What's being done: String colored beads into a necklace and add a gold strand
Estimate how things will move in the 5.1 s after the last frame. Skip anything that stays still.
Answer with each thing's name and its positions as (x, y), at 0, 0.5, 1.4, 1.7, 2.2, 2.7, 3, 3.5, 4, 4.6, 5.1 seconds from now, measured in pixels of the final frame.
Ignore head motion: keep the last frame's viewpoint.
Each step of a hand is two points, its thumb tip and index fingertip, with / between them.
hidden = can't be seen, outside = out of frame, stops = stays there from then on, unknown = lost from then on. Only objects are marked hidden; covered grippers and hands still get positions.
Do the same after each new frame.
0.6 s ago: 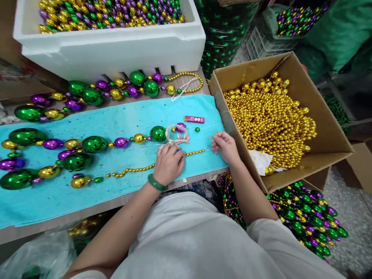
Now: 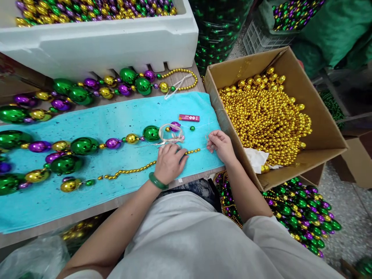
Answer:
small gold bead strand: (148, 166) (150, 165) (153, 162) (124, 175) (129, 173) (121, 175) stops
small scissors with pale loop handles: (169, 136) (169, 136) (169, 136) (169, 136) (169, 135) (176, 131) (190, 157) (183, 166) (184, 164) (184, 168) (182, 166)
left hand: (186, 157)/(187, 152) (190, 154)/(190, 151) (148, 161)/(152, 165) (174, 157)/(179, 150) (178, 163)/(182, 165) (172, 157)/(174, 159) (170, 153)/(172, 155) (174, 155)/(177, 158) (172, 155)/(175, 156) (171, 154)/(173, 156) (167, 153)/(170, 155)
right hand: (208, 135)/(210, 137) (208, 136)/(210, 138) (204, 137)/(205, 139) (184, 153)/(181, 156) (174, 148)/(170, 147) (178, 134)/(179, 136) (188, 154)/(193, 150) (177, 159)/(178, 160) (179, 157)/(180, 158) (178, 159)/(180, 162) (177, 165)/(180, 161)

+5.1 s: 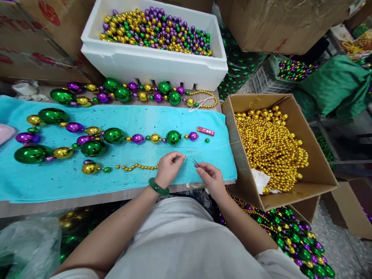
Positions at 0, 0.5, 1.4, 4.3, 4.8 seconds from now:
large green, purple and gold bead necklace: (94, 131) (94, 131) (94, 131) (102, 125) (99, 122)
small gold bead strand: (143, 167) (145, 167) (150, 166) stops
small scissors with pale loop handles: (199, 170) (196, 169) (207, 161) stops
small green bead: (207, 140) (207, 140) (208, 140) (202, 101) (187, 121)
left hand: (185, 156)/(185, 159) (188, 161)/(190, 164) (203, 174)/(207, 175) (147, 127)/(151, 131) (144, 136)/(148, 139)
right hand: (196, 168)/(195, 166) (195, 165)/(192, 169) (211, 141)/(209, 140) unknown

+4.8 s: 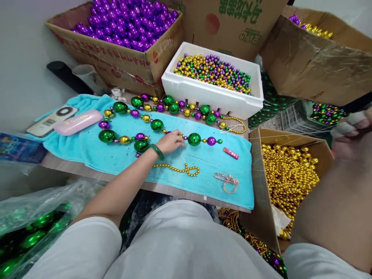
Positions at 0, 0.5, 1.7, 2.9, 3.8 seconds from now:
large green, purple and gold bead necklace: (156, 125) (157, 122) (188, 131) (172, 127) (177, 126)
small gold bead strand: (177, 170) (177, 170) (207, 161) (199, 164) (204, 163)
small scissors with pale loop handles: (228, 182) (228, 182) (228, 182) (223, 178) (225, 161)
left hand: (183, 144)/(184, 147) (180, 145)/(180, 147) (232, 152)/(229, 152) (213, 133)/(209, 134) (222, 145)/(220, 146)

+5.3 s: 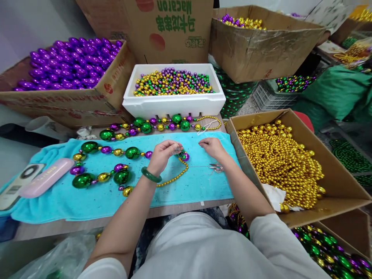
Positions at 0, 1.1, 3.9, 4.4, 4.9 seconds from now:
large green, purple and gold bead necklace: (133, 153) (125, 155) (134, 148) (142, 145) (133, 146)
small gold bead strand: (176, 178) (171, 179) hidden (108, 187) (104, 187)
small green bead: hidden (173, 149) (236, 100) hidden hidden
left hand: (179, 145)/(179, 146) (171, 145)/(172, 146) unknown
right hand: (202, 145)/(198, 145) (171, 157)/(172, 157) (263, 69)/(254, 80) (161, 172)/(162, 174) (145, 169)/(148, 172)

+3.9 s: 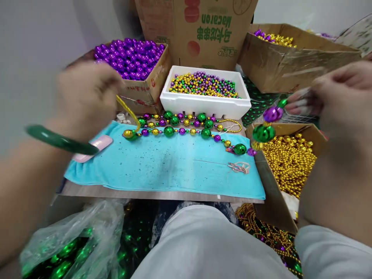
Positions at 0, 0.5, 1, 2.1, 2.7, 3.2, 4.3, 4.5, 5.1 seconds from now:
large green, purple and gold bead necklace: (181, 132) (179, 133) (173, 132) (176, 131) stops
small green bead: (282, 103) hidden hidden hidden hidden (187, 162) stops
right hand: (314, 81)/(305, 88) (192, 159)/(193, 160) (180, 153)/(182, 156) (184, 159)/(184, 163) (185, 158)/(185, 160) (183, 156)/(182, 158) (183, 161)/(187, 160) (183, 159)/(188, 158) (184, 156)/(184, 158)

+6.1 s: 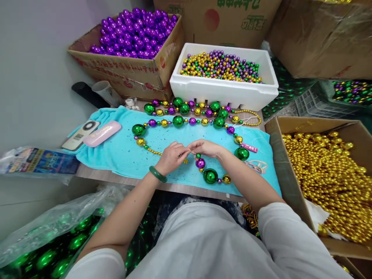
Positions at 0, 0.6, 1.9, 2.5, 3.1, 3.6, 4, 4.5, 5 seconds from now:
small gold bead strand: (157, 153) (159, 154) (161, 154) (164, 155) (166, 157) (164, 157) (167, 158) (164, 157) (163, 155)
small green bead: (198, 156) (195, 159) (199, 153) (198, 160) (200, 162) (201, 160) (200, 164) (201, 161) (201, 161)
left hand: (189, 153)/(191, 155) (191, 152)/(194, 152) (185, 147)/(184, 151) (190, 149)/(190, 154) (194, 152)/(192, 157) (188, 151)/(188, 155) (196, 157)/(196, 159) (186, 152)/(188, 153) (185, 150)/(185, 153)
right hand: (191, 155)/(186, 153) (196, 154)/(197, 152) (201, 142)/(206, 141) (198, 147)/(203, 147) (200, 149)/(205, 148) (200, 148)/(205, 148) (197, 151)/(202, 150) (201, 148)/(206, 147) (200, 153)/(204, 152)

